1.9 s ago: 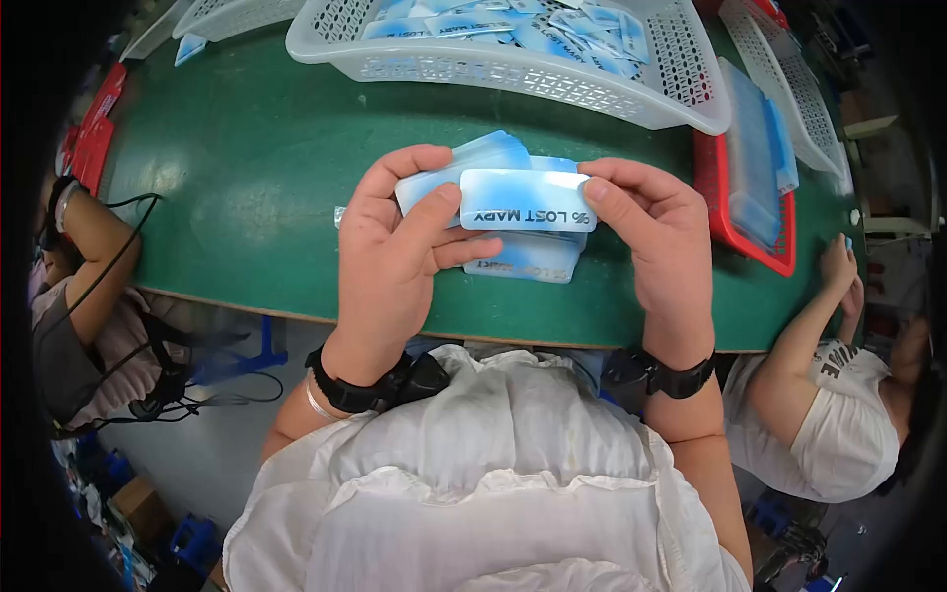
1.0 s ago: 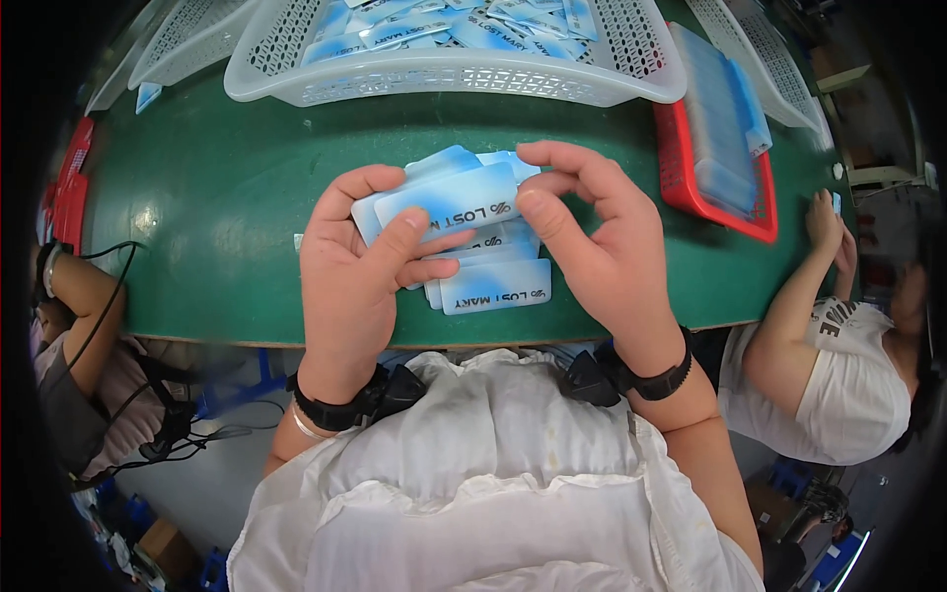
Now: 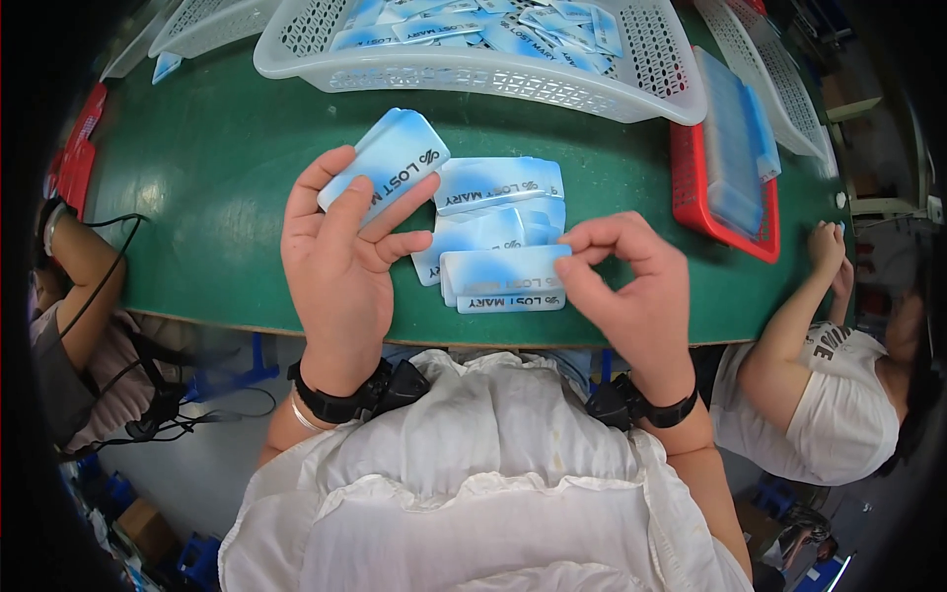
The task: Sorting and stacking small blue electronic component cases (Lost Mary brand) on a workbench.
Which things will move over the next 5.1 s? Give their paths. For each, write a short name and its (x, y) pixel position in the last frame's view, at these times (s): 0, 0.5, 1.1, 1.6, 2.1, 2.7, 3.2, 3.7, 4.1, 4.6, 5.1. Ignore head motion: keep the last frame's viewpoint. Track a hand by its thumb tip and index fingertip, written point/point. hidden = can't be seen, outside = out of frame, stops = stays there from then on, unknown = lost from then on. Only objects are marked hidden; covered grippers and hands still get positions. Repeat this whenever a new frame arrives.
small bunch of blue Lost Mary panels: (383, 164) (390, 163) (430, 208) (410, 178) (359, 165) (368, 173) (368, 171) (418, 197) (409, 189) (399, 179) (425, 199)
overlapping pile of blue Lost Mary panels: (500, 281) (483, 262) (471, 275) (471, 275) (471, 275) (475, 236) (472, 243) (479, 264) stops
blue Lost Mary panel: (506, 272) (489, 266) (467, 283) (467, 283) (467, 283) hidden hidden hidden hidden hidden hidden
blue Lost Mary panel: (388, 167) (393, 166) (474, 218) (490, 207) (481, 258) (489, 230) (484, 245) (484, 271) (484, 271) (484, 271) hidden
blue Lost Mary panel: hidden hidden hidden hidden (362, 168) (371, 176) (371, 174) (465, 220) (473, 215) (469, 235) (475, 274)
blue Lost Mary panel: hidden hidden hidden hidden hidden hidden hidden hidden hidden (403, 183) (444, 209)
left hand: (359, 179)/(364, 149) (350, 178)/(361, 145) (433, 217)/(424, 175) (380, 187)/(393, 157) (331, 183)/(333, 143) (313, 187)/(334, 147) (326, 187)/(338, 147) (407, 202)/(406, 165) unknown
right hand: (563, 267)/(569, 240) (536, 281)/(530, 249) (527, 208)/(533, 177) (546, 190)/(537, 177) (532, 262)/(538, 240) (510, 270)/(498, 239) (511, 283)/(517, 266) (523, 206)/(522, 177) (529, 199)/(529, 176) (532, 220)/(530, 198) (514, 211)/(525, 180)

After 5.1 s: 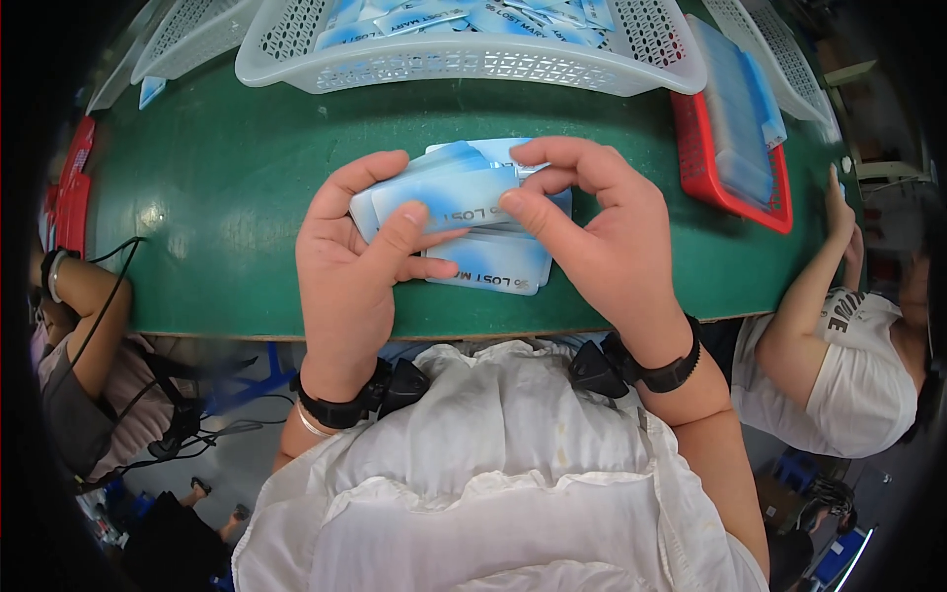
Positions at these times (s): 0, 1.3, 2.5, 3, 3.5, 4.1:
small bunch of blue Lost Mary panels: (425, 192) (408, 167) (412, 162) (412, 172) (463, 202) (413, 243)
left hand: (413, 202)/(402, 159) (400, 176)/(391, 137) (397, 174)/(398, 133) (392, 181)/(397, 140) (452, 220)/(455, 177) (427, 245)/(424, 202)
right hand: (518, 198)/(527, 165) (551, 255)/(527, 235) (531, 265)/(519, 242) (530, 284)/(518, 270) (578, 219)/(595, 180) (551, 229)/(553, 206)

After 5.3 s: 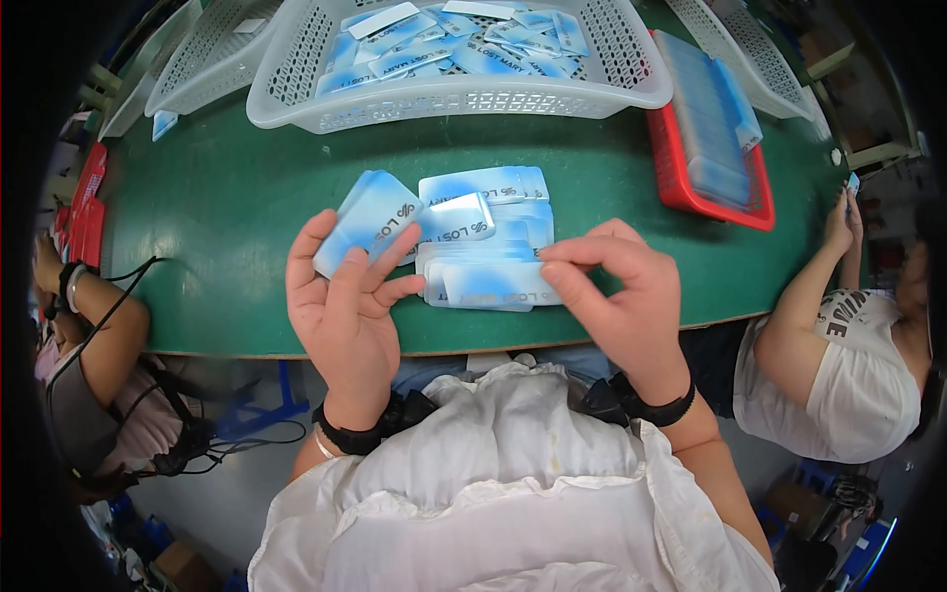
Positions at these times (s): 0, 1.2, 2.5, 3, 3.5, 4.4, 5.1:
small bunch of blue Lost Mary panels: (368, 223) (417, 224) (432, 239) (424, 241) (426, 238) (387, 216) (428, 233)
blue Lost Mary panel: (503, 283) (488, 264) hidden hidden hidden hidden hidden
blue Lost Mary panel: (371, 226) (422, 227) (491, 250) hidden hidden hidden hidden
blue Lost Mary panel: hidden hidden hidden (484, 247) (484, 247) (496, 235) (485, 272)
blue Lost Mary panel: hidden hidden hidden hidden hidden (391, 219) (452, 238)
left hand: (349, 253)/(333, 210) (388, 246)/(388, 203) (427, 248)/(430, 210) (414, 246)/(417, 207) (411, 247)/(414, 209) (352, 234)/(355, 194) (414, 236)/(406, 200)
right hand: (552, 267)/(552, 249) (510, 271)/(521, 248) (536, 231)/(534, 211) (529, 246)/(531, 205) (536, 233)/(551, 193) (549, 223)/(547, 203) (510, 239)/(514, 198)

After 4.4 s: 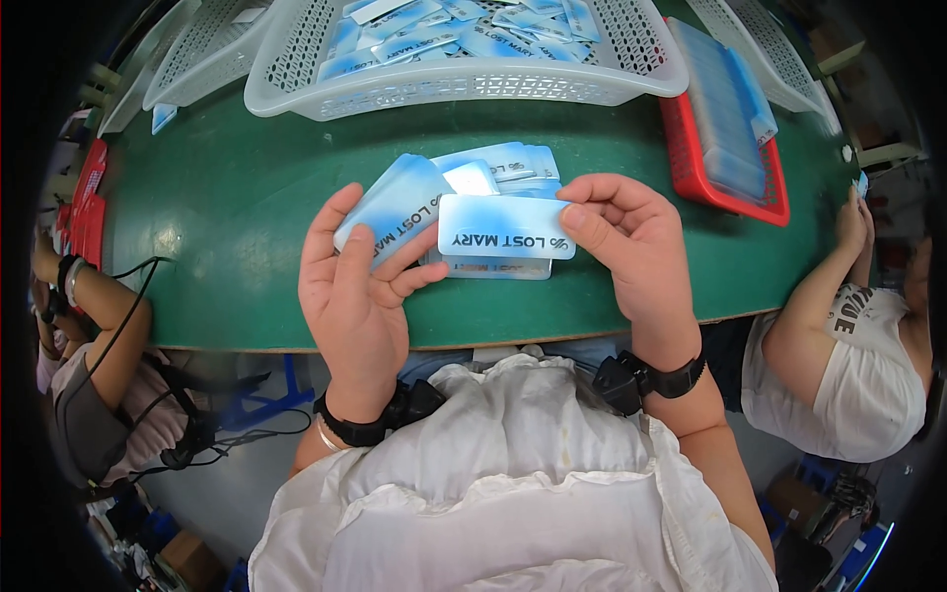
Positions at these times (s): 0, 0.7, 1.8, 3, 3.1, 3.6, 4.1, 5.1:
small bunch of blue Lost Mary panels: (392, 207) (435, 225) (383, 202) (419, 212) (419, 213) (415, 211) (428, 211) (440, 225)
blue Lost Mary panel: (506, 226) (495, 266) hidden hidden hidden hidden hidden hidden
blue Lost Mary panel: (397, 210) (460, 230) (502, 266) (501, 275) (501, 275) hidden hidden hidden
blue Lost Mary panel: hidden hidden (387, 204) (503, 224) (500, 223) (502, 276) (503, 281) hidden
blue Lost Mary panel: hidden hidden hidden hidden hidden (428, 212) (495, 231) (502, 279)
left hand: (355, 227)/(358, 184) (420, 229)/(411, 191) (343, 222)/(343, 181) (399, 229)/(410, 189) (383, 229)/(398, 189) (382, 226)/(371, 185) (399, 231)/(410, 195) (422, 239)/(413, 196)
right hand: (561, 215)/(559, 194) (521, 231)/(524, 188) (553, 256)/(559, 232) (560, 195)/(556, 184) (551, 200)/(548, 188) (540, 255)/(553, 223) (546, 206)/(542, 187) (537, 243)/(551, 200)

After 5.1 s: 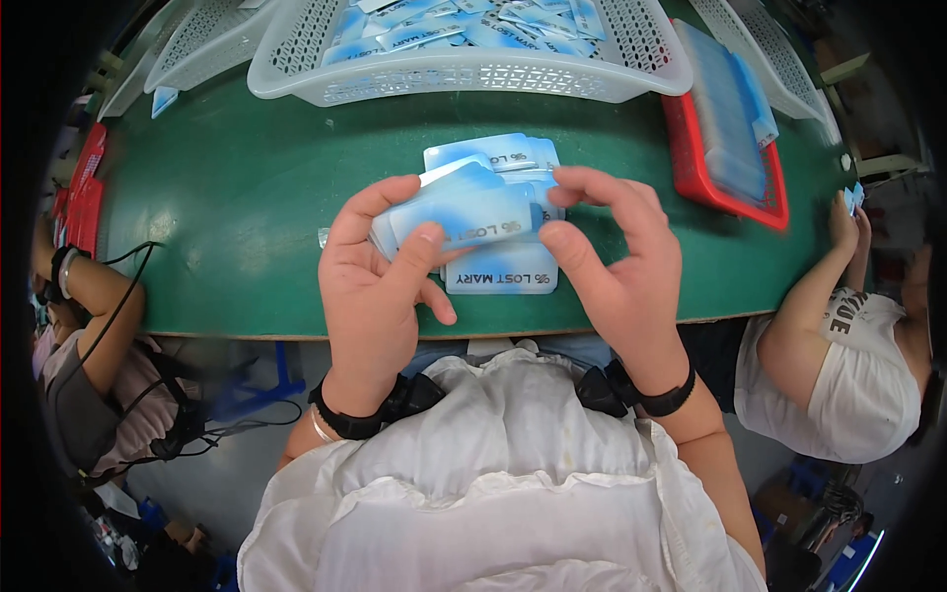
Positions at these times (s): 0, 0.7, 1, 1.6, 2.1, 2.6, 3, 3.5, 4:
small bunch of blue Lost Mary panels: (442, 212) (424, 202) (427, 202) (425, 200) (416, 191) (379, 192) (375, 199) (381, 198) (383, 181)
overlapping pile of blue Lost Mary panels: (499, 260) (499, 260) (499, 260) (499, 260) (499, 260) (499, 260) (492, 263) (491, 264) (487, 201)
blue Lost Mary panel: (460, 218) (508, 217) (507, 217) (499, 282) (499, 282) hidden hidden hidden hidden
blue Lost Mary panel: hidden hidden hidden (458, 240) (498, 211) (497, 273) (495, 290) (499, 290) (493, 219)
left hand: (424, 225)/(417, 183) (409, 225)/(406, 180) (410, 225)/(409, 180) (411, 219)/(396, 180) (379, 208)/(393, 173) (351, 213)/(348, 172) (348, 224)/(339, 178) (353, 222)/(348, 176) (355, 206)/(345, 165)
right hand: (539, 233)/(555, 191) (566, 194)/(559, 182) (567, 199)/(560, 186) (517, 242)/(527, 197) (558, 191)/(555, 165) (551, 242)/(554, 216) (536, 292)/(540, 278) (531, 314)/(530, 270) (526, 253)/(519, 203)

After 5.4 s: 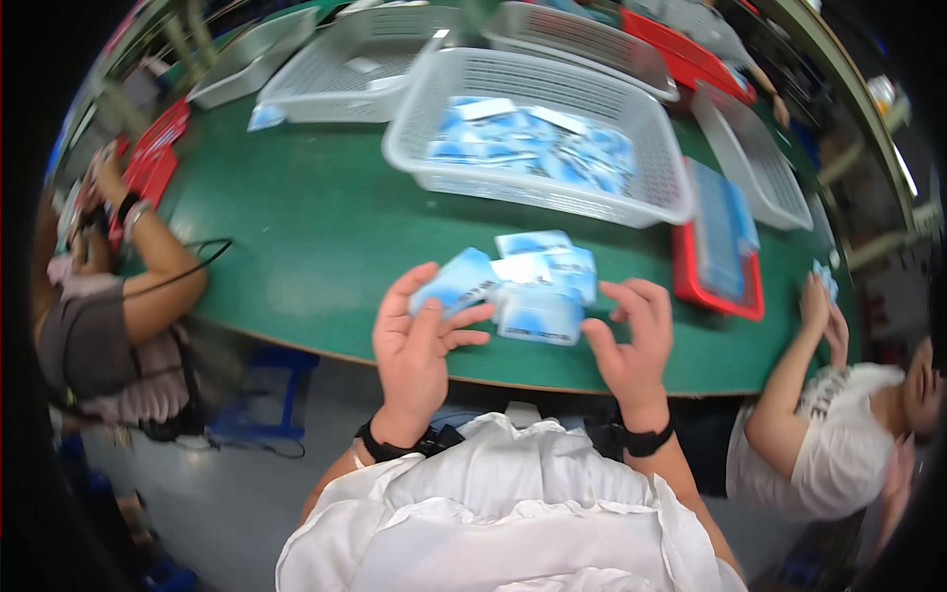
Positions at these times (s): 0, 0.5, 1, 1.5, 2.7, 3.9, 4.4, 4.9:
small bunch of blue Lost Mary panels: (453, 284) (452, 326) (434, 408) (358, 421) (402, 375) (504, 306) (525, 323) (538, 332)
left hand: (433, 299)/(431, 264) (434, 337)/(439, 298) (413, 411)/(411, 368) (339, 430)/(335, 405) (388, 394)/(378, 348) (498, 307)/(494, 286) (516, 331)/(512, 310) (520, 344)/(532, 316)
right hand: (582, 322)/(607, 289) (606, 308)/(605, 288) (627, 300)/(641, 270) (625, 296)/(638, 270) (581, 302)/(595, 298) (611, 330)/(607, 331) (574, 356)/(581, 325) (573, 335)/(575, 321)

